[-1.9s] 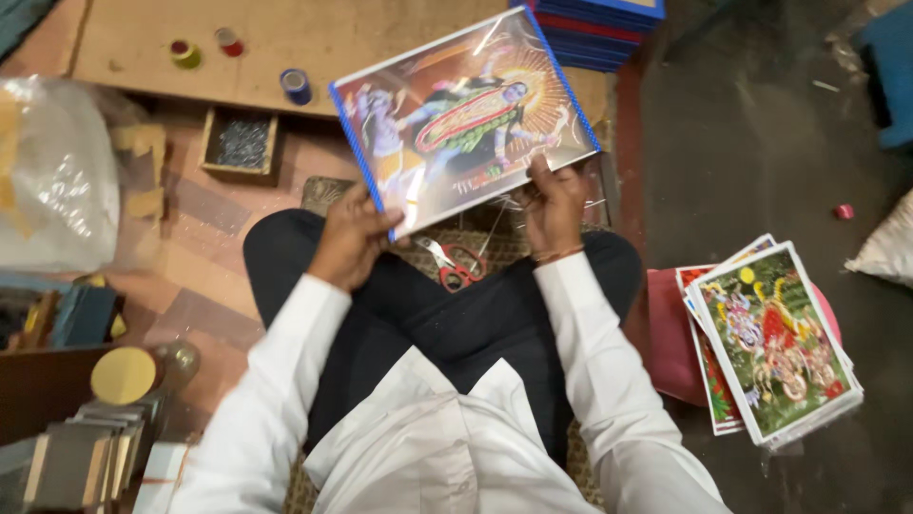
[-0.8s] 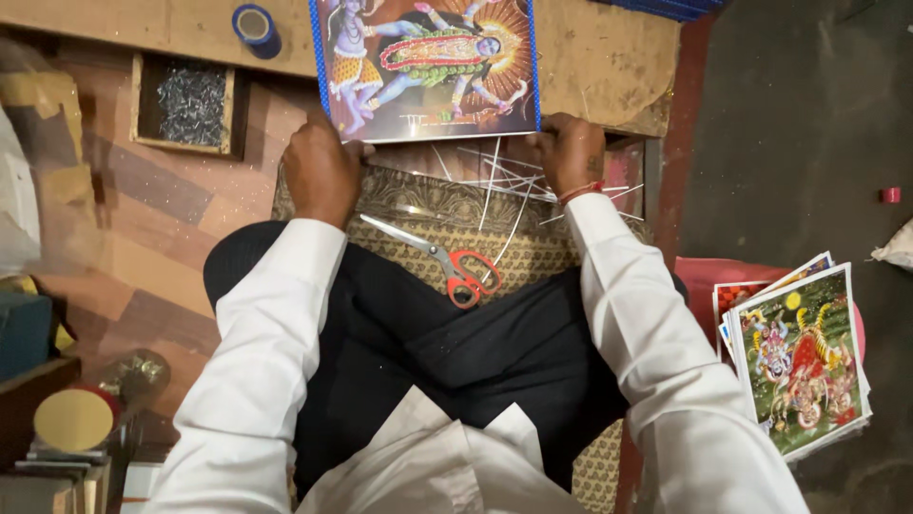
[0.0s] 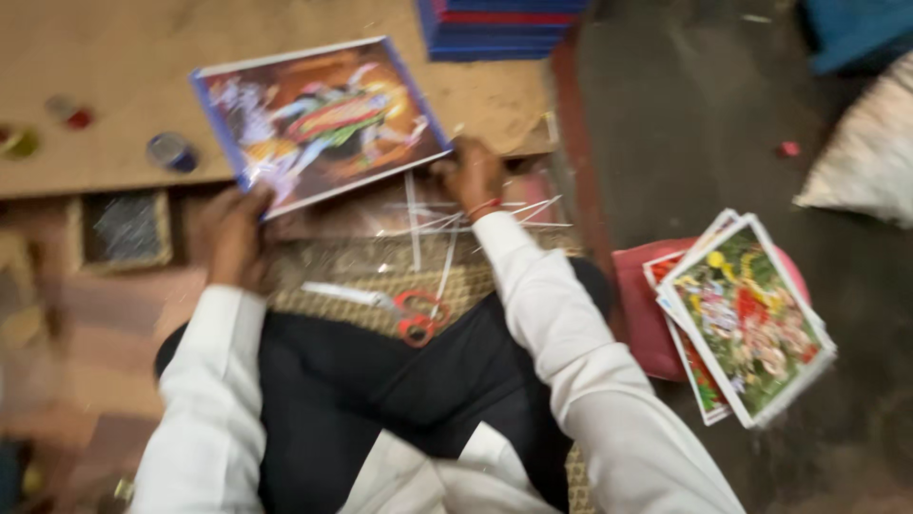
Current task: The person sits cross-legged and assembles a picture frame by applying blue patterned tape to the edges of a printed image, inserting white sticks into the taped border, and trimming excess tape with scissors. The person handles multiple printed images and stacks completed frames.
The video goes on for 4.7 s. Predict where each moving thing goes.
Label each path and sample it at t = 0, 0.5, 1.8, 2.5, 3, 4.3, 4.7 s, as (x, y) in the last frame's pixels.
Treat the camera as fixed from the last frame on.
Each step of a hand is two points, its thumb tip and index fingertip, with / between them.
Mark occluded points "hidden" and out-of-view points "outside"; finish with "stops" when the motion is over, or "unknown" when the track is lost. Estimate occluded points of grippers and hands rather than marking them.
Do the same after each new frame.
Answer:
deity picture board with blue taped edges: (322, 126) (370, 169) (111, 258) (143, 256) (154, 230) (317, 183) (390, 182)
orange-handled scissors: (392, 306) (392, 306) (377, 369) (379, 358) (390, 353) (399, 304) (399, 304)
left hand: (265, 181)/(268, 183) (301, 240)/(299, 212) (250, 306)/(264, 270) (263, 311)/(273, 276) (263, 312)/(270, 280) (292, 258)/(290, 236) (371, 264)/(326, 237)
right hand: (433, 166)/(451, 143) (405, 210)/(400, 193) (391, 436)/(356, 363) (378, 415)/(363, 349) (378, 410)/(364, 355) (396, 280)/(387, 223) (483, 200)/(477, 172)

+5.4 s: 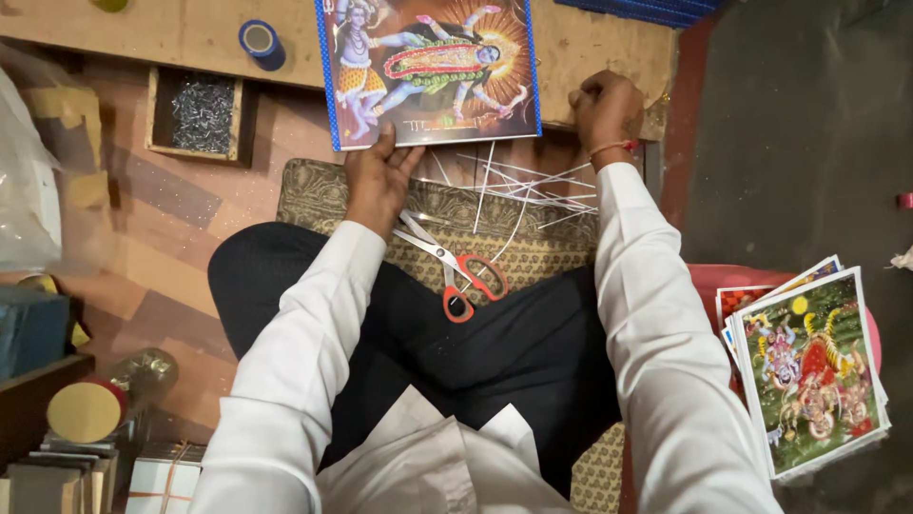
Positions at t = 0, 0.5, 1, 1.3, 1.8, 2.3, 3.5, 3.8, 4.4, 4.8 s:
roll of blue patterned tape: (261, 43) (261, 43) (265, 38) (417, 144) (444, 183) (439, 188) (314, 177) (314, 176) (316, 178) (333, 176)
left hand: (388, 125)/(384, 116) (376, 143)/(359, 129) (283, 57)/(272, 27) (400, 163)/(396, 142) (435, 201)/(431, 185) (452, 207)/(439, 203) (335, 165)/(328, 162) (338, 163)/(330, 160) (338, 165)/(329, 162) (351, 170)/(336, 164)
right hand: (576, 94)/(587, 89) (545, 111)/(563, 131) (542, 126)/(544, 128) (471, 184)/(481, 141) (467, 180)/(467, 175) (463, 186)/(468, 187) (544, 143)/(548, 153) (544, 141)/(548, 152) (543, 139)/(546, 147) (553, 136)/(554, 123)

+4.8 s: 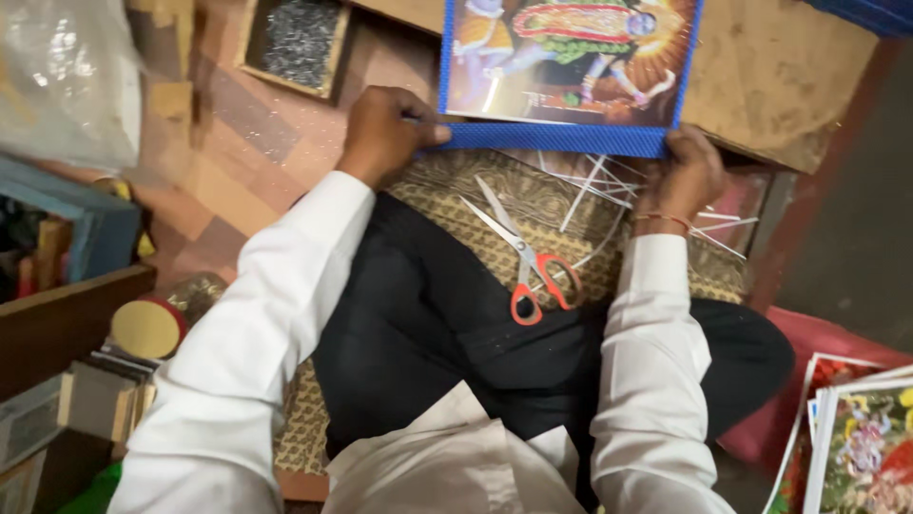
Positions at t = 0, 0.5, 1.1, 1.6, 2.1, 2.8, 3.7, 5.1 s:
orange-handled scissors: (526, 254) (526, 254) (526, 254) (526, 254) (526, 254) (523, 263) (505, 211) (509, 237)
roll of blue patterned tape: (424, 137) (421, 125) (419, 128) (415, 126) (441, 126) (477, 135) (477, 133) outside
left hand: (443, 132)/(428, 122) (443, 111)/(433, 111) (440, 112)/(434, 109) (437, 109)/(434, 105) (467, 104)/(468, 101) (500, 106)/(492, 112) (497, 105)/(492, 113) outside
right hand: (675, 137)/(681, 121) (678, 138)/(684, 125) (676, 130)/(681, 127) (549, 114)/(580, 109) (544, 172)/(565, 165) (524, 269)/(510, 277) (494, 230)/(489, 209) (507, 266)/(517, 249)

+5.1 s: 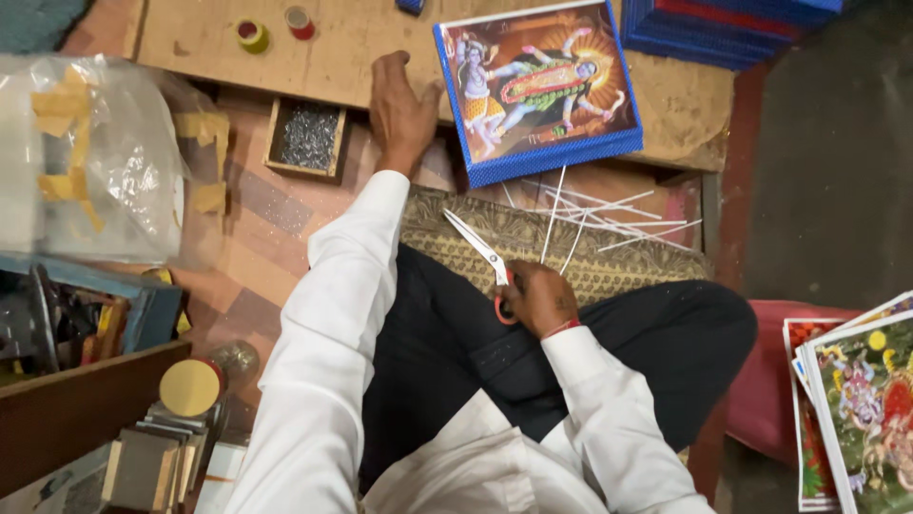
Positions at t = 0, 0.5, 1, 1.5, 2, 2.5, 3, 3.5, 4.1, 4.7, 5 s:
deity picture board with blue taped edges: (538, 86) (538, 86) (538, 86) (538, 85) (590, 105) (558, 201) (498, 204) (506, 216) (507, 220) (507, 224) (508, 216)
orange-handled scissors: (498, 267) (498, 265) (498, 264) (498, 257) (508, 297) (504, 276) stops
roll of blue patterned tape: (411, 4) outside (350, 60) (353, 69) stops
long thin white strip: (553, 211) (553, 211) (553, 211) (553, 211) (630, 157) (641, 61) (577, 101) (867, 84) (779, 223) stops
left hand: (428, 76)/(396, 47) outside (355, 85)/(348, 57) (473, 115)/(465, 133) (496, 193)/(509, 185) (435, 159)/(400, 119) (424, 170)/(414, 153) (416, 164)/(408, 150) (406, 156)/(398, 163) (412, 150)/(401, 170) (414, 144)/(403, 165)
right hand: (501, 288)/(506, 273) (498, 280)/(507, 264) (492, 285)/(507, 263) (498, 272)/(508, 255) (507, 259)/(524, 222) (645, 202)/(658, 184) (555, 161)/(558, 153) (764, 133)/(724, 152) (620, 192)/(624, 209) (631, 185)/(622, 198) (636, 175)/(624, 186)

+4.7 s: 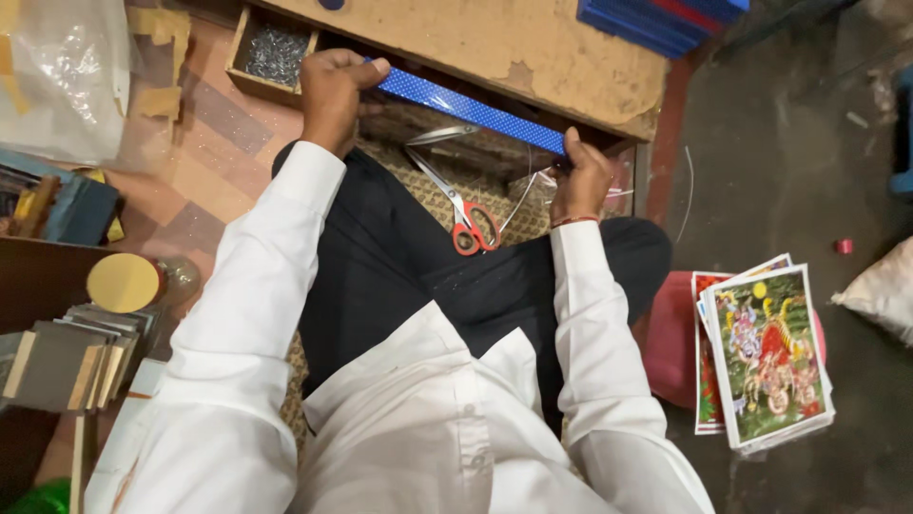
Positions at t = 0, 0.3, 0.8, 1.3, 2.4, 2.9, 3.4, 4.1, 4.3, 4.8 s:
deity picture board with blue taped edges: (468, 131) (472, 128) (469, 115) (463, 117) (457, 125) (472, 122) (465, 117) (462, 115) (465, 107) (490, 51)
left hand: (384, 61)/(372, 78) (386, 58)/(374, 77) (387, 50)/(371, 72) (383, 51)/(371, 66) (377, 51)/(374, 52) (411, 95)/(427, 86) (410, 80)/(367, 39) (388, 65)/(381, 49) (384, 43)/(384, 32) outside
right hand: (574, 133)/(566, 146) (579, 125)/(569, 137) (446, 132)/(436, 98) (478, 132)/(470, 98) (455, 118)/(459, 103) (509, 133)/(509, 116) (548, 139)/(562, 123) (577, 118)/(561, 121) (586, 109)/(569, 109) (572, 123)/(554, 126)

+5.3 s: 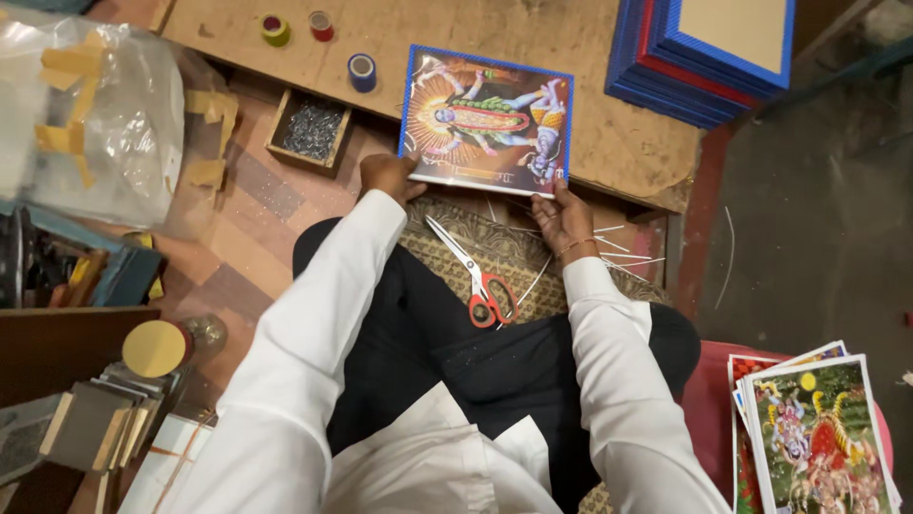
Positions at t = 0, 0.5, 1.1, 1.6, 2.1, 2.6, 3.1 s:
roll of blue patterned tape: (362, 71) (362, 71) (356, 64) (503, 189) (539, 229) stops
left hand: (419, 152)/(401, 153) (399, 129)/(385, 119) (361, 86)/(354, 61) (488, 214)/(487, 198) (516, 250)/(520, 234) (510, 249)/(526, 238) (507, 247)/(525, 235)
right hand: (558, 178)/(548, 178) (553, 187)/(548, 182) (482, 250)/(478, 239) (525, 232)/(545, 192) (530, 246)/(561, 206) (538, 253)/(562, 243) (540, 250)/(555, 250)

